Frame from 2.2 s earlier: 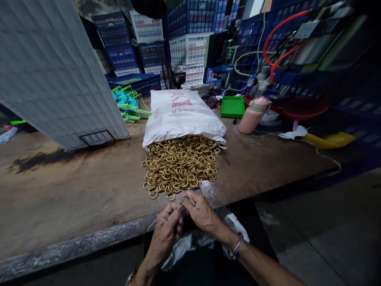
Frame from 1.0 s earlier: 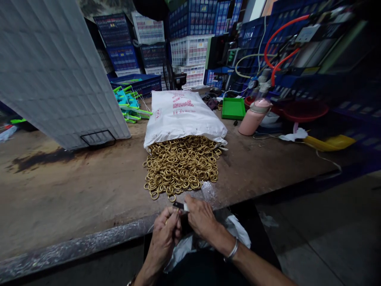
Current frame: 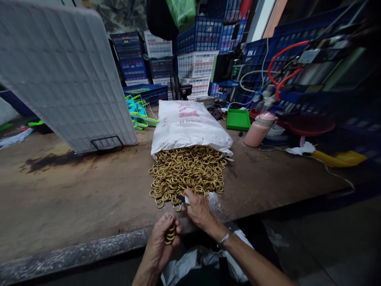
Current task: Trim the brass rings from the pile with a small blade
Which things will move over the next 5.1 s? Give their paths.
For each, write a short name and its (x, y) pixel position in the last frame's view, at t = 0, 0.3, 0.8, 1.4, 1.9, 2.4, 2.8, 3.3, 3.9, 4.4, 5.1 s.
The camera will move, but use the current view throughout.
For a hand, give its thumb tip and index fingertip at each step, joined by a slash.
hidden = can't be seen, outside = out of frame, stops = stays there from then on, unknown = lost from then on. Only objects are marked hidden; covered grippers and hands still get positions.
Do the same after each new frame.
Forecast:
small blade with white-wrapped handle: (185, 199) (196, 199) (198, 202) (199, 205) (199, 205) (190, 214) (190, 211) (181, 204) (196, 198) (200, 198) (194, 207)
small bunch of brass rings: (170, 234) hidden hidden hidden (180, 234) (176, 234) (173, 234) (169, 234) (170, 227) (173, 221) hidden
brass ring: hidden (184, 205) (188, 210) (188, 212) (186, 214) (184, 214) (183, 214) hidden hidden hidden hidden
left hand: (173, 215)/(174, 220) (180, 204)/(179, 204) (189, 209)/(189, 215) (188, 212)/(189, 218) (184, 214)/(185, 219) (184, 213)/(183, 219) (183, 217)/(182, 226) (173, 214)/(175, 220) (173, 210)/(173, 213) (186, 215)/(187, 205) (188, 215)/(188, 223)
right hand: (189, 202)/(184, 199) (187, 199)/(188, 208) (190, 202)/(192, 212) (191, 204)/(191, 212) (192, 204)/(191, 214) (196, 221)/(187, 216) (197, 218)/(189, 213) (189, 208)/(184, 202) (190, 198)/(191, 203) (193, 211)/(193, 212) (186, 208)/(188, 215)

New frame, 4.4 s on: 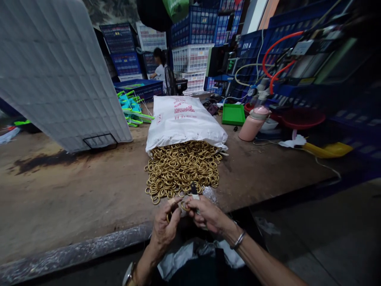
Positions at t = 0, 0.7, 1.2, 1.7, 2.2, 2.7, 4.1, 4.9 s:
small blade with white-wrapped handle: (195, 193) (189, 202) (191, 200) (186, 212) (182, 212) (182, 213) (184, 205) (187, 197)
small bunch of brass rings: (168, 216) hidden hidden hidden hidden hidden (164, 226) hidden
brass ring: (184, 207) (179, 207) (180, 210) (178, 210) (175, 213) (177, 214) hidden hidden
left hand: (181, 210)/(182, 201) (183, 210)/(184, 218) (179, 210)/(181, 218) (176, 209)/(176, 217) (176, 211)/(174, 218) (176, 215)/(174, 226) (167, 206)/(168, 213) (177, 203)/(179, 210)
right hand: (188, 206)/(188, 206) (182, 204)/(184, 210) (183, 202)/(183, 213) (191, 220)/(183, 217) (194, 222)/(183, 214) (191, 221)/(181, 216) (187, 207)/(181, 204) (180, 196)/(184, 204)

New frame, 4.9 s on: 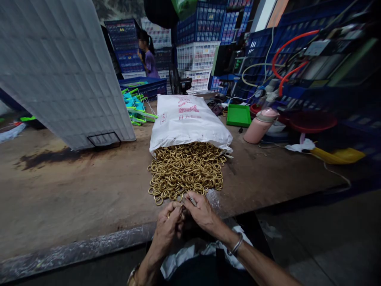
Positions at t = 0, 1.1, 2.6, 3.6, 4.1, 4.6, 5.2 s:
small blade with white-wrapped handle: (191, 200) (187, 210) (208, 191) (192, 208) (192, 209) (185, 206) (190, 195)
brass ring: hidden hidden hidden (183, 212) (184, 211) (181, 215) (175, 216)
right hand: (184, 198)/(188, 206) (192, 215)/(185, 214) (201, 189)/(201, 195) (185, 209)/(190, 215) (192, 210)/(190, 214) (196, 213)/(188, 205) (195, 198)/(189, 194)

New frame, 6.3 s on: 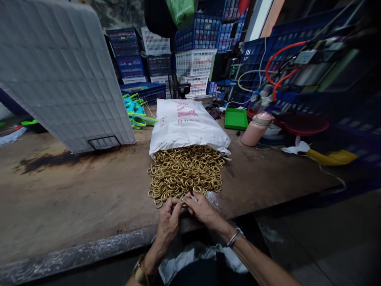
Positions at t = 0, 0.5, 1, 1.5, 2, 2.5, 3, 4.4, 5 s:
small blade with white-wrapped handle: (193, 196) (192, 199) (191, 201) (188, 203) (184, 206) (191, 200) stops
left hand: (181, 203)/(182, 207) (174, 199)/(175, 203) (177, 203)/(178, 209) (177, 203)/(177, 207) (176, 204)/(176, 207) (175, 206)/(175, 212) (175, 205)/(176, 206) (182, 206)/(184, 213) (178, 206)/(178, 211)
right hand: (185, 197)/(186, 205) (184, 200)/(183, 205) (182, 201)/(184, 207) (190, 206)/(185, 207) (191, 213)/(184, 209) (193, 206)/(189, 205) (182, 201)/(180, 205) (183, 197)/(185, 207) (182, 198)/(185, 205)

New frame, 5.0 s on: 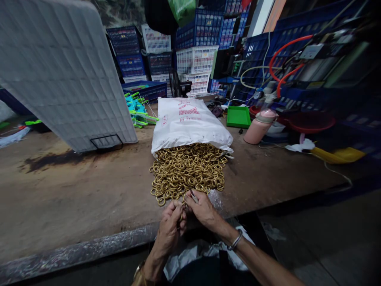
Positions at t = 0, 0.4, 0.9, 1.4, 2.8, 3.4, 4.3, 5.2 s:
small blade with white-wrapped handle: (194, 196) (193, 202) (186, 206) (183, 200) (197, 198) (195, 195) (193, 204) (173, 198)
small bunch of brass rings: hidden (173, 222) (165, 222) (157, 222) hidden hidden hidden (152, 224)
left hand: (181, 204)/(181, 209) (176, 203)/(177, 209) (177, 205)/(176, 212) (156, 204)/(159, 210) (185, 208)/(190, 208) (183, 204)/(186, 214) (183, 205)/(182, 213) (154, 208)/(156, 213)
right hand: (185, 196)/(188, 203) (187, 201)/(188, 208) (193, 212)/(185, 210) (185, 204)/(182, 202) (188, 199)/(190, 204) (187, 196)/(189, 211) (187, 203)/(188, 211) (174, 202)/(172, 198)

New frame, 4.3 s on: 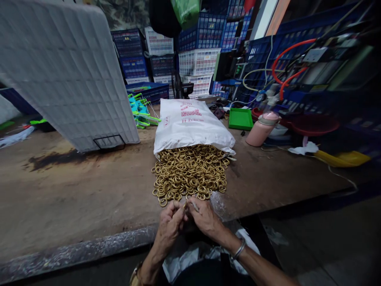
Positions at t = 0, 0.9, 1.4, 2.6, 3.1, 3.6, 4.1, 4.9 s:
small blade with white-wrapped handle: (195, 206) (174, 199) (178, 198) (195, 197) (194, 202) (191, 209) (187, 212) (179, 190)
small bunch of brass rings: hidden (154, 224) (154, 220) hidden hidden hidden hidden (167, 231)
brass ring: hidden hidden hidden (186, 206) (186, 208) (185, 209) (182, 213) hidden
left hand: (186, 206)/(184, 214) (156, 209)/(158, 213) (155, 205)/(156, 208) (183, 207)/(187, 207) (187, 208)/(188, 220) (185, 209)/(184, 217) (184, 210)/(182, 217) (168, 212)/(172, 218)
right hand: (189, 204)/(190, 212) (176, 203)/(174, 199) (182, 201)/(179, 200) (187, 197)/(189, 207) (188, 202)/(191, 210) (193, 212)/(189, 215) (196, 216)/(188, 211) (187, 194)/(181, 188)

